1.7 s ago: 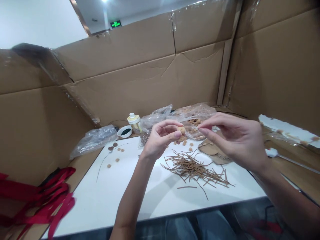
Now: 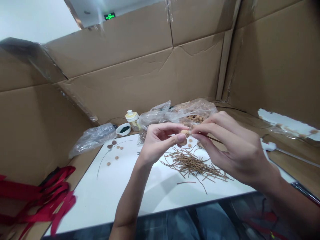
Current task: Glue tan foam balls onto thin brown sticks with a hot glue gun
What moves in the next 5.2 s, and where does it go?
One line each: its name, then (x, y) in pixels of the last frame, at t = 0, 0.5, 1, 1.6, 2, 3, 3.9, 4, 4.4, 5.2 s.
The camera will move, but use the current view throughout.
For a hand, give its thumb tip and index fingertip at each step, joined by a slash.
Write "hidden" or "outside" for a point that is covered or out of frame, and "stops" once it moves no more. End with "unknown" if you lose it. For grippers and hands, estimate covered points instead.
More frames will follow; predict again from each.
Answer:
tan foam ball: (185, 133) (187, 132) (186, 133) (186, 130) (184, 133) (189, 127) (190, 124) (190, 124) (195, 125) (193, 125)
tan foam ball: (183, 141) (184, 141) (185, 140) (185, 138) (184, 139) (187, 136) (190, 132) stops
thin brown stick: (191, 133) (193, 132) (193, 132) (210, 130) (209, 134) (195, 129) (195, 127) (194, 128) (195, 122) (195, 123)
left hand: (188, 137)/(189, 131) (191, 139)/(189, 130) (191, 137)/(189, 132) (189, 134)/(190, 126) (189, 135)/(189, 133) (190, 127)/(189, 126) (193, 127)/(190, 126) (193, 127)/(190, 126) (195, 128)/(192, 127) (193, 127)/(191, 126)
right hand: (198, 134)/(194, 136) (198, 133)/(195, 139) (196, 131)/(194, 138) (197, 129)/(193, 131) (192, 133)/(189, 135) (197, 128)/(191, 124) (197, 132)/(194, 122) (196, 136)/(193, 124) (196, 127)/(204, 116) (194, 131)/(205, 119)

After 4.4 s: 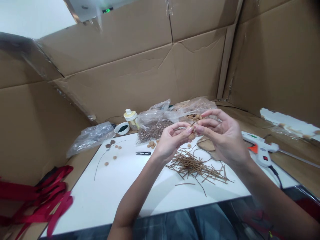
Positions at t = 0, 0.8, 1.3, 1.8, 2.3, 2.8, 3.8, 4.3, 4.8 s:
tan foam ball: (194, 126) (193, 126) (194, 121) (201, 118) (201, 119) (201, 118) (200, 120) (196, 126) (252, 120)
tan foam ball: (191, 136) (190, 136) (192, 132) (193, 134) (194, 133) (194, 134) (193, 135) (199, 135) (256, 128)
thin brown stick: (195, 123) (194, 124) (199, 125) (200, 127) (200, 128) (200, 129) (199, 130) hidden hidden
left hand: (195, 130)/(191, 128) (193, 128)/(190, 127) (199, 138)/(191, 122) (200, 139)/(189, 122) (201, 140)/(193, 130) (195, 138)/(197, 132) (195, 142)/(194, 127) (193, 147)/(201, 134) (202, 143)/(189, 113)
right hand: (196, 129)/(204, 117) (194, 132)/(206, 120) (198, 129)/(216, 120) (199, 133)/(218, 126) (198, 134)/(218, 126) (199, 133)/(221, 125) (199, 137)/(220, 126) (201, 135)/(202, 119) (252, 119)/(263, 117)

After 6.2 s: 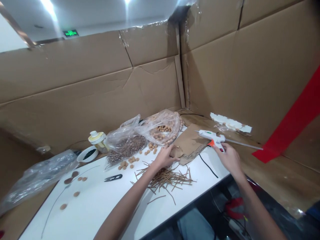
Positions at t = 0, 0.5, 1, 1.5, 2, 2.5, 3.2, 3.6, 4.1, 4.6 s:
white hot glue gun: (214, 139) (218, 132) (215, 130) (215, 131) (217, 132) (214, 138) (216, 139) (223, 134) (243, 130) (217, 138)
small cardboard scrap: (177, 152) (170, 142) (164, 136) (165, 136) hidden hidden hidden (165, 139) stops
flat cardboard sheet: (191, 142) (186, 138) (181, 132) (185, 134) stops
left hand: (180, 160)/(176, 147) (169, 141)/(167, 141) (163, 133)/(161, 133) (164, 134)/(163, 133) (172, 144)/(173, 143) (187, 143)/(185, 136) (179, 143)/(183, 143) (188, 151)/(188, 155) (168, 141)/(169, 149) (184, 145)/(179, 153)
right hand: (215, 146)/(218, 145) (218, 148)/(222, 141) (217, 145)/(217, 141) (219, 144)/(217, 144) (215, 145)/(222, 147) (212, 154)/(219, 153) (215, 153)/(221, 152) (221, 150)/(228, 150) (234, 143)/(244, 140) (218, 149)/(222, 145)

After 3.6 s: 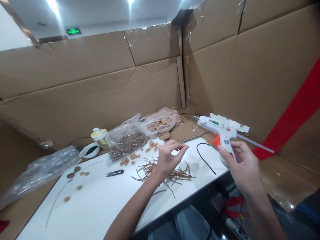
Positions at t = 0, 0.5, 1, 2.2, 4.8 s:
white hot glue gun: (221, 129) (238, 126) (216, 136) (206, 138) (207, 142)
left hand: (188, 147)/(188, 150) (168, 139)/(170, 146) (184, 143)/(179, 151) (147, 169)/(149, 165) (142, 163)/(143, 161)
right hand: (218, 145)/(225, 146) (231, 140)/(241, 137) (216, 147)/(220, 144) (204, 143)/(211, 140) (231, 188)/(234, 205)

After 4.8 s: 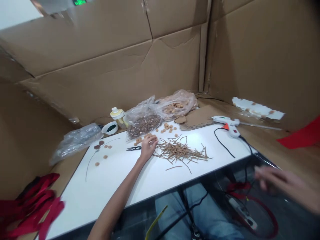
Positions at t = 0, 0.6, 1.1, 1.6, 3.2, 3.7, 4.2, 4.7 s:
white hot glue gun: (228, 123) (224, 124) (196, 115) (162, 119) (203, 143) (205, 142) (207, 142) (209, 142)
tan foam ball: hidden hidden hidden hidden (148, 139) (150, 146) (149, 144) (152, 136)
left hand: (157, 140)/(158, 138) (162, 140)/(163, 139) (157, 142)/(158, 140) (150, 142)/(151, 140) (150, 141)/(148, 135) (151, 148)/(147, 147) (152, 145)/(151, 148) (151, 136)/(150, 134)
right hand: (250, 168)/(249, 182) (227, 129)/(232, 134) (199, 128)/(205, 128) (166, 127)/(171, 126) (196, 158)/(186, 151) unknown

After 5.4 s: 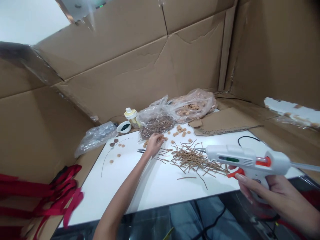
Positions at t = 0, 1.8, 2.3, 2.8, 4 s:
white hot glue gun: (249, 162) hidden hidden (267, 159) (245, 163)
tan foam ball: hidden (174, 166) (173, 166) (192, 141) (179, 159)
left hand: (165, 139)/(165, 137) (176, 170)/(176, 166) (176, 169)/(180, 179) (132, 148)/(131, 145) (183, 166)/(184, 158)

